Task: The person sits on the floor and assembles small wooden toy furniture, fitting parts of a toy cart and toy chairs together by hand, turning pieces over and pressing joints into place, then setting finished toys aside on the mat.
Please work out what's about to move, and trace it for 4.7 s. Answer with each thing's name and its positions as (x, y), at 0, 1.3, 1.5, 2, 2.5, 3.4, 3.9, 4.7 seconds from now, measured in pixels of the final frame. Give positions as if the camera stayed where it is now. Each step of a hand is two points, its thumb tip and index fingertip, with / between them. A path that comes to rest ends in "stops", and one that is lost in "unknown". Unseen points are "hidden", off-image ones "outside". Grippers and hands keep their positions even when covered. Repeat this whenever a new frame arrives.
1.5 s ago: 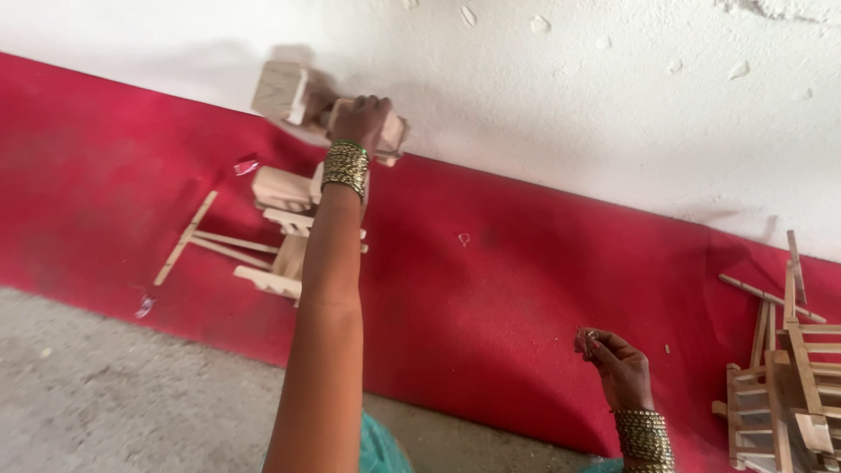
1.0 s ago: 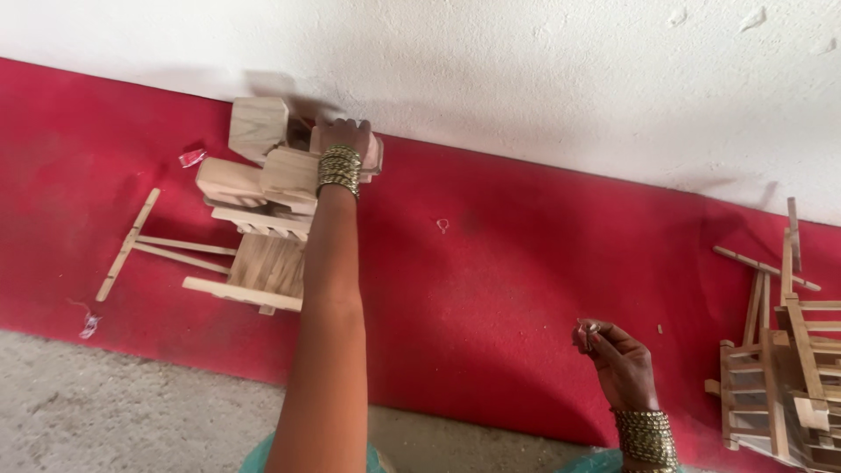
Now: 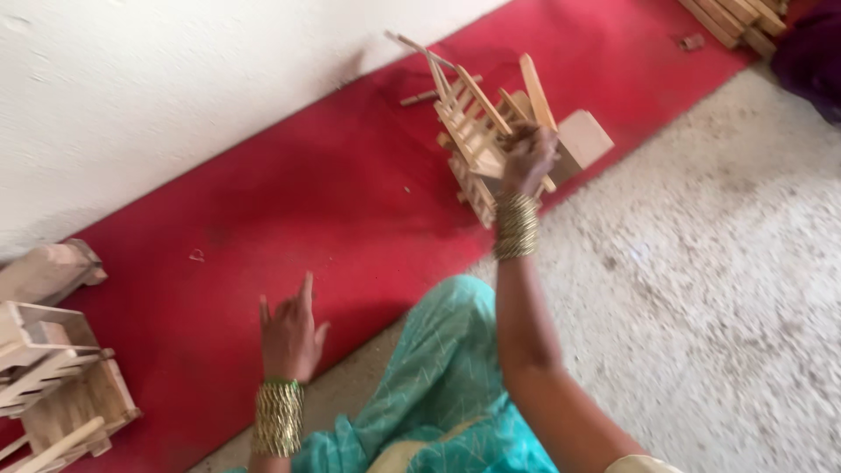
small wooden toy cart: (506, 118) (319, 249) (325, 246) (329, 252) (305, 250) (297, 244) (244, 225) (243, 199)
left hand: (325, 325)/(303, 274) (317, 274)/(292, 266) (318, 282)/(297, 266) (306, 260)/(262, 253) (289, 280)/(242, 256) (285, 272)/(237, 253) (243, 301)/(161, 268) (232, 265)/(147, 243)
right hand: (519, 122)/(505, 126) (317, 247)/(318, 234) (307, 251)/(301, 249) (292, 252)/(294, 256) (278, 265)/(272, 264) (271, 282)/(263, 280) (198, 280)/(187, 275) (152, 205)/(153, 202)

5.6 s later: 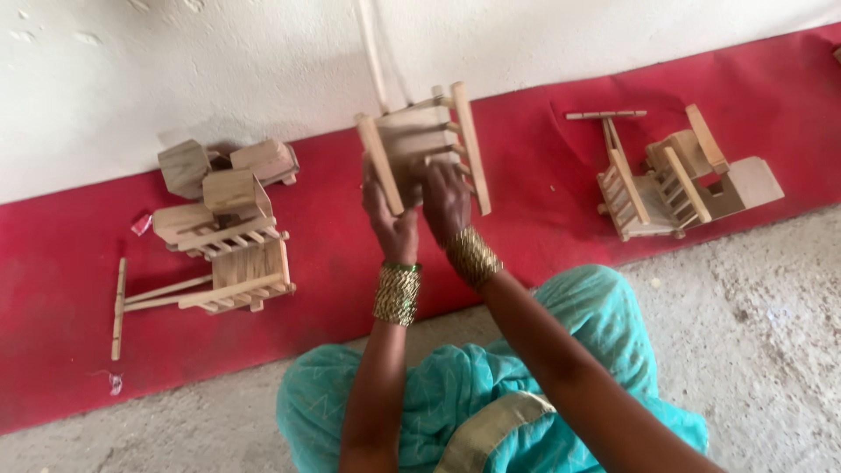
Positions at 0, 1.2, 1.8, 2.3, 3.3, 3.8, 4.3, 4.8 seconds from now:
small wooden toy cart: (419, 150) (400, 153) (400, 152) (375, 156) (412, 161) (384, 160) (402, 158) (409, 166)
left hand: (407, 190)/(374, 159) (400, 191)/(350, 164) (393, 204)/(351, 160) (379, 201)/(322, 178) (403, 214)/(359, 171) (375, 211)/(336, 178) (334, 201)/(367, 183) (371, 194)/(379, 175)
right hand: (425, 170)/(422, 168) (456, 148)/(454, 160) (465, 178)/(464, 186) (467, 194)/(466, 194) (458, 83)/(458, 83) (465, 165)/(464, 167) (479, 158)/(474, 157) (496, 150)/(494, 147)

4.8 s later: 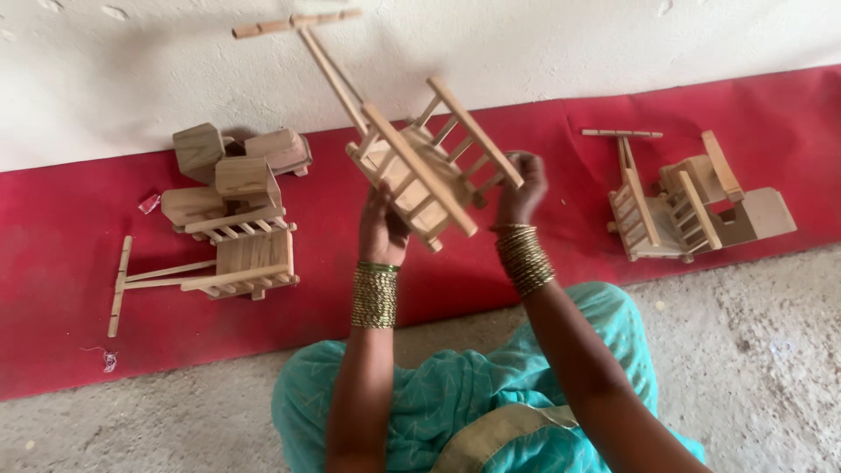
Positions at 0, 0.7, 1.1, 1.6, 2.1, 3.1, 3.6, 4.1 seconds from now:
small wooden toy cart: (423, 168) (425, 168) (425, 185) (428, 183) (426, 182) (436, 187) (436, 186) (413, 177)
left hand: (384, 193)/(392, 175) (400, 187)/(386, 168) (390, 188)/(392, 174) (398, 196)/(399, 190) (396, 191)/(397, 184) (402, 198)/(403, 186) (402, 198)/(399, 184) (398, 204)/(402, 197)
right hand: (511, 159)/(509, 157) (446, 137)/(442, 139) (472, 152)/(466, 151) (473, 121)/(470, 121) (447, 158)/(444, 162) (464, 114)/(460, 124) (475, 128)/(473, 130) (451, 143)/(449, 142)

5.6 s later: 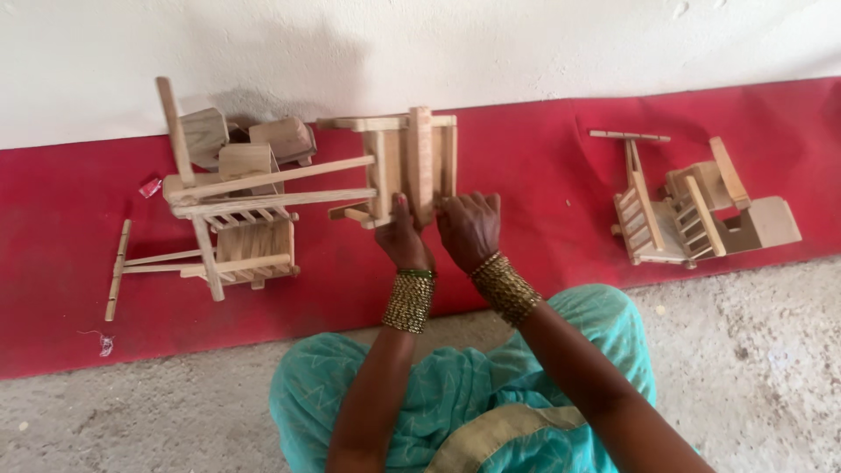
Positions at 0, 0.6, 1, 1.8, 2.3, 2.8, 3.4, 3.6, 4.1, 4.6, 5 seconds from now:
small wooden toy cart: (405, 168) (418, 158) (425, 159) (423, 160) (413, 172) (410, 173) (432, 181) (463, 195) (465, 185) (411, 173) (305, 133)
left hand: (399, 200)/(402, 195) (424, 202)/(425, 190) (433, 204)/(437, 191) (417, 200)/(415, 189) (373, 210)/(390, 186) (373, 214)/(395, 190) (389, 204)/(395, 188) (424, 204)/(411, 187) (411, 188)/(436, 200) (366, 187)/(360, 179) (256, 139)/(261, 154)
right hand: (442, 201)/(451, 220) (420, 165)/(424, 173) (441, 113)/(445, 127) (422, 189)/(427, 193) (494, 163)/(494, 165) (486, 173)/(483, 172) (520, 175)/(507, 170) (525, 189)/(506, 190) (459, 233)/(475, 226) (441, 233)/(454, 232) (488, 217)/(490, 208)

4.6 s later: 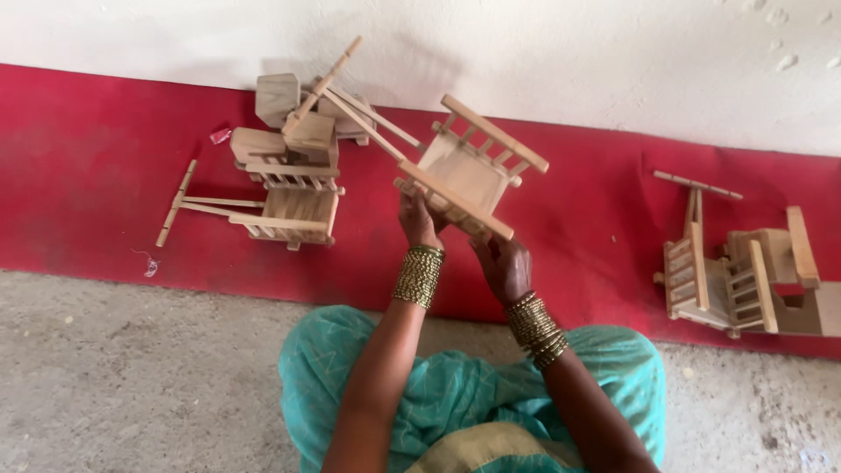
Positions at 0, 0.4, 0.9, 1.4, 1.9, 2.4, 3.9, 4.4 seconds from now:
small wooden toy cart: (463, 175) (370, 115) (393, 128) (409, 150) (417, 158) stops
larger wooden toy cart: (715, 288) (715, 288) (715, 288) (715, 288) (715, 288) (721, 286) (519, 248) (521, 252)
left hand: (416, 178)/(412, 170) (325, 112)/(325, 127) (357, 135)/(354, 139) (379, 148)/(371, 146) (395, 164)/(398, 175) (381, 183)/(376, 179) (476, 224)/(484, 226) (480, 224)/(490, 224)
right hand: (479, 240)/(492, 242) (529, 235)/(533, 227) (552, 237)/(554, 231) (557, 237)/(559, 231) (584, 233)/(581, 228) (677, 242)/(699, 275) (499, 241)/(510, 213) (499, 242)/(504, 229)

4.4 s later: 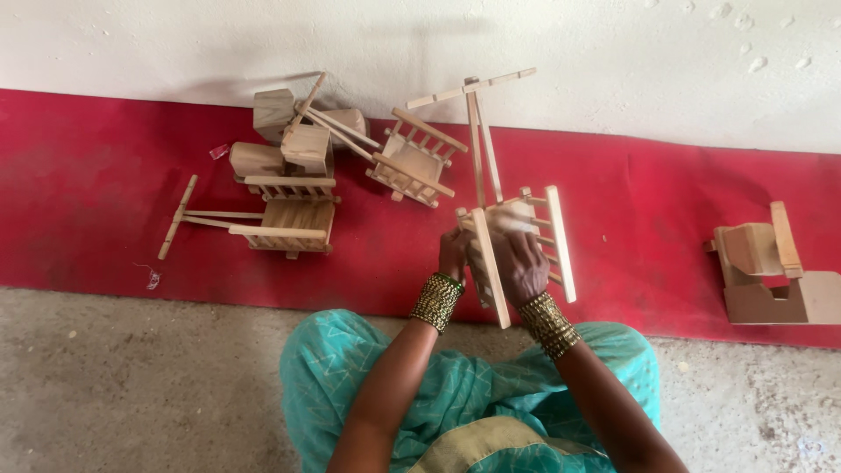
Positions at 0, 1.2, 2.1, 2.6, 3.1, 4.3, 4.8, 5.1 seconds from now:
larger wooden toy cart: (513, 252) (510, 238) (511, 236) (513, 232) (492, 215) (492, 219) (497, 217) (510, 217)
left hand: (473, 227)/(482, 227) (461, 219)/(474, 220) (463, 215)/(474, 215) (458, 217)/(471, 221) (441, 211)/(452, 217) (440, 207)/(453, 210) (445, 205)/(456, 203) (458, 210)/(472, 215)
right hand: (491, 244)/(495, 231) (488, 215)/(493, 213) (481, 219)/(480, 213) (500, 211)/(504, 204) (510, 225)/(500, 217) (485, 236)/(483, 230) (465, 236)/(468, 228) (472, 213)/(475, 209)

